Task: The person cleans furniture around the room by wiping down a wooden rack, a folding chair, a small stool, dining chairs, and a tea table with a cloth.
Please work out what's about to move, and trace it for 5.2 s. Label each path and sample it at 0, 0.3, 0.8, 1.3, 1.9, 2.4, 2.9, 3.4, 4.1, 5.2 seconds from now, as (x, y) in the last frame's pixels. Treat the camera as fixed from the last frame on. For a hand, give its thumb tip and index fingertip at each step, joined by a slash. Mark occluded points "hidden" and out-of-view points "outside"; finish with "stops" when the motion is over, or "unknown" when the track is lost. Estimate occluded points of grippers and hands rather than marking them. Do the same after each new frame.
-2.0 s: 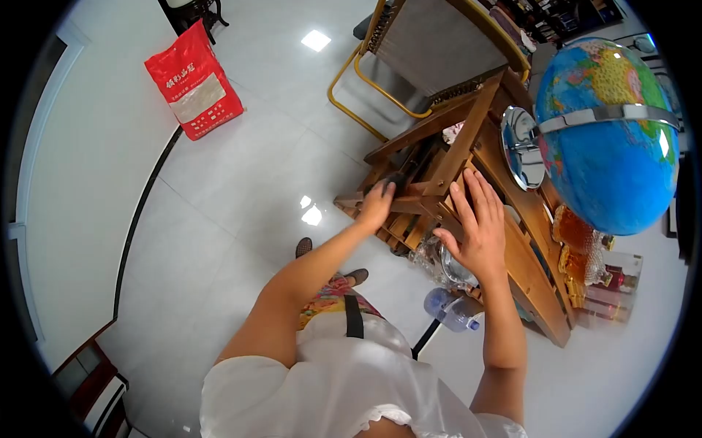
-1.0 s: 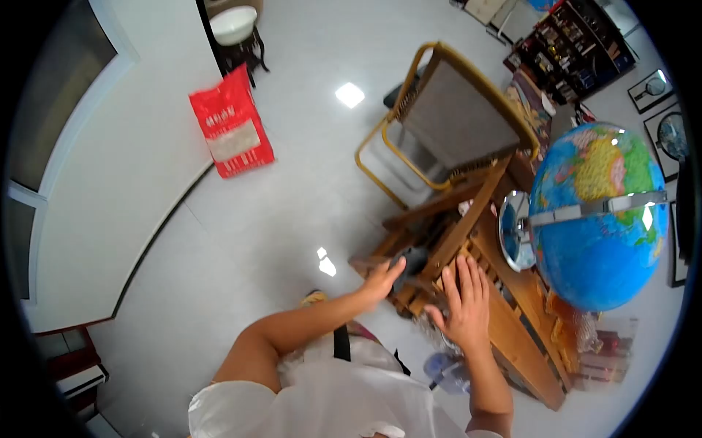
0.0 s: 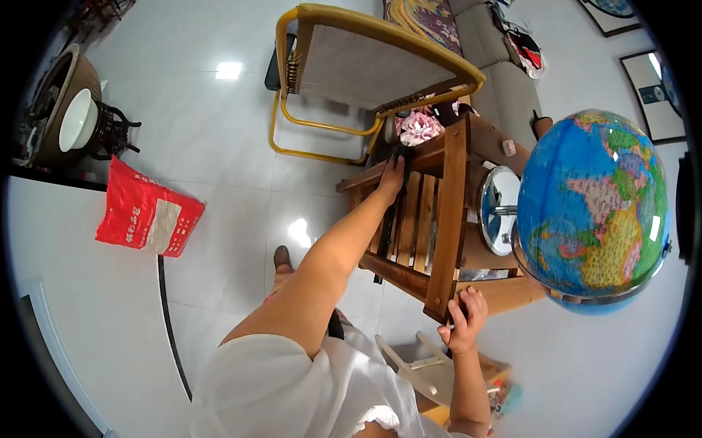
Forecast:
dark gray cleaning cloth: (401, 158) (433, 135) (383, 188) (363, 115) (390, 27) (406, 27) (259, 62) (356, 93) (453, 103) (297, 14)
left hand: (403, 153)/(396, 156) (437, 134)/(438, 131) (364, 169)/(381, 173) (245, 136)/(290, 123) (329, 11)/outside (335, 1)/outside (331, 8)/(345, 2) (327, 18)/(344, 1) (331, 17)/(347, 2) outside
right hand: (437, 330)/(449, 302) (439, 329)/(450, 302) (380, 284)/(389, 254) (372, 118)/(374, 110) (388, 52)/(389, 16) (382, 33)/(402, 18) (265, 53)/(284, 39) (352, 88)/(364, 99) (451, 93)/(439, 87) (285, 29)/(276, 11)

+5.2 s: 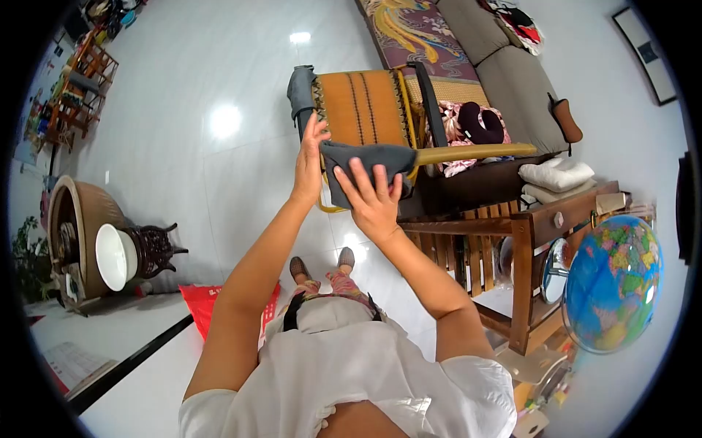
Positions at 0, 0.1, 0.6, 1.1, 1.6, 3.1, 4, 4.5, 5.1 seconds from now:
dark gray cleaning cloth: (365, 168) (343, 167) (283, 208) (294, 176) (345, 163) (328, 160) (324, 162) (293, 155) (163, 151)
left hand: (308, 138)/(315, 115) (299, 156)/(306, 141) (266, 206)/(289, 208) (283, 167)/(292, 162) (338, 162)/(340, 160) (330, 159)/(330, 160) (340, 164)/(339, 161) (292, 154)/(301, 159) (138, 163)/(160, 150)
right hand: (359, 189)/(340, 171) (344, 196)/(331, 174) (299, 217)/(286, 201) (362, 164)/(357, 141) (419, 136)/(416, 126) (412, 142)/(413, 124) (415, 150)/(419, 125) (420, 137)/(422, 132) (167, 152)/(173, 150)

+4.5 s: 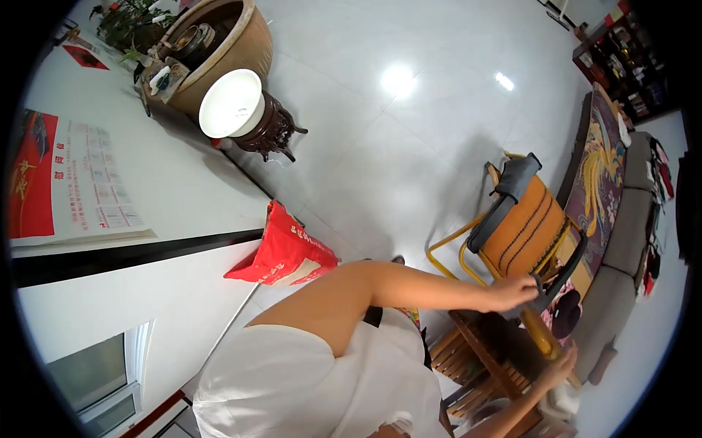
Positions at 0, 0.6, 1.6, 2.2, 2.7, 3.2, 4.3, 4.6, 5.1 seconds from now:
dark gray cleaning cloth: (531, 290) (440, 131) (312, 91) (305, 67) (262, 74) (249, 98) (234, 111) (235, 112) (228, 116)
white plastic basin: (233, 104) (233, 104) (232, 104) (262, 124) (306, 161) (315, 174) (346, 175) (338, 168) (338, 168)
left hand: (534, 293)/(529, 295) (411, 112)/(435, 124) (236, 124)/(243, 128) (274, 154)/(278, 160) (324, 177)/(329, 179) (333, 188)/(337, 188) (371, 180)/(376, 180) (333, 181)/(339, 191) (256, 126)/(249, 143)
right hand: (572, 350)/(572, 341) (442, 138)/(439, 136) (316, 87)/(317, 92) (306, 61)/(309, 67) (266, 73)/(264, 70) (262, 98)/(249, 98) (243, 112)/(233, 112) (244, 113)/(234, 113) (237, 118)/(227, 118)

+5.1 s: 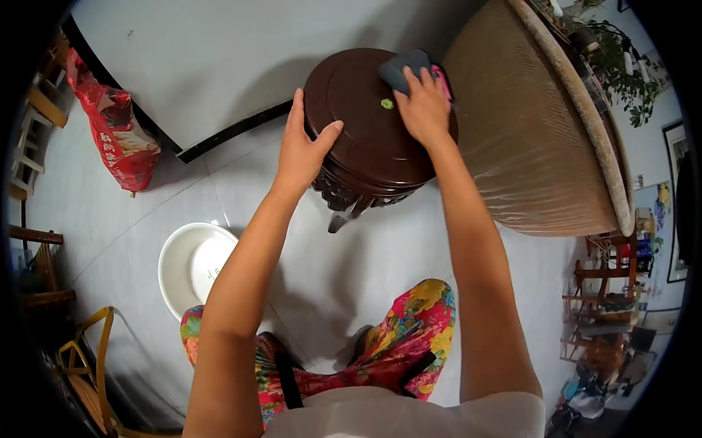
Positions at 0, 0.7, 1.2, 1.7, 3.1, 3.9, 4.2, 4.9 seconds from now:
dark gray cleaning cloth: (411, 71) (438, 122) (397, 169) (352, 77) (342, 171) (303, 131) (293, 157) (328, 162)
dark carved round wooden stool: (373, 129) (373, 129) (373, 129) (373, 129) (373, 132) (370, 139) (366, 147) (391, 165)
left hand: (335, 123)/(298, 91) (325, 126)/(304, 103) (305, 118)/(304, 98) (303, 121)/(303, 98) (348, 173)/(309, 155) (293, 131)/(289, 124) (282, 154)/(289, 156) (331, 170)/(313, 140)
right hand: (396, 91)/(408, 68) (433, 157)/(438, 127) (409, 217)/(396, 185) (345, 112)/(342, 81) (384, 123)/(391, 99) (382, 127)/(383, 101) (388, 144)/(380, 117) (430, 164)/(420, 141)

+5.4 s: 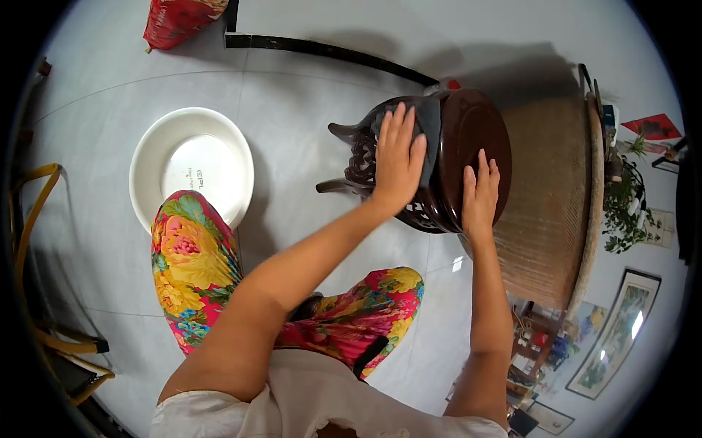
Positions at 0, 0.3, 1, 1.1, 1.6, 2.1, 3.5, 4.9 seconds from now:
dark gray cleaning cloth: (415, 131) (421, 117) (418, 115) (394, 110) (385, 115) (409, 155) (434, 126) (350, 152)
dark carved round wooden stool: (439, 162) (442, 169) (439, 165) (438, 163) (434, 160) (445, 171) (446, 184) (434, 172)
left hand: (421, 139)/(410, 112) (419, 114)/(414, 102) (415, 109)/(411, 100) (387, 102)/(390, 100) (382, 108)/(387, 103) (421, 176)/(416, 146) (446, 133)/(448, 118) (351, 149)/(356, 137)
right hand: (467, 170)/(483, 152) (470, 190)/(484, 166) (472, 184)/(485, 161) (472, 180)/(485, 158) (469, 177)/(481, 155) (470, 189)/(484, 166) (478, 194)/(493, 176) (476, 181)/(487, 163)

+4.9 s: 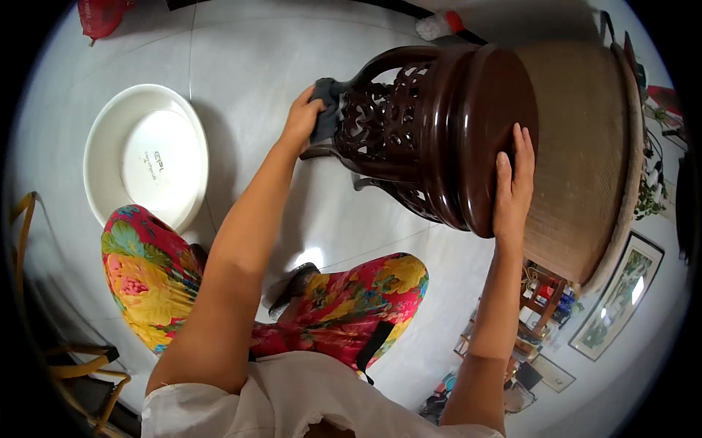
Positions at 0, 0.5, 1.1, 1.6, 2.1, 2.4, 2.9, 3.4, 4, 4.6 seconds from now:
dark gray cleaning cloth: (325, 108) (330, 159) (345, 130) (337, 158) (398, 180) (503, 175) (465, 151) (506, 165) (406, 153) (394, 147)
dark carved round wooden stool: (441, 136) (457, 147) (433, 76) (449, 88) (463, 81) (575, 173) (508, 107) (512, 121) (491, 133) (467, 102)
left hand: (325, 106)/(331, 88) (327, 156)/(329, 141) (343, 140)/(327, 103) (342, 155)/(328, 134) (406, 172)/(397, 148) (532, 182)/(517, 114) (522, 103)/(514, 50) (493, 100)/(514, 64) (461, 97)/(490, 57) (454, 50)/(471, 14)
right hand: (502, 153)/(517, 127) (505, 158)/(524, 134) (484, 27)/(492, 20) (499, 88)/(511, 48) (485, 66)/(499, 40) (564, 192)/(585, 152) (442, 149)/(477, 151) (492, 170)/(509, 165) (422, 158)/(411, 148) (402, 148)/(407, 140)

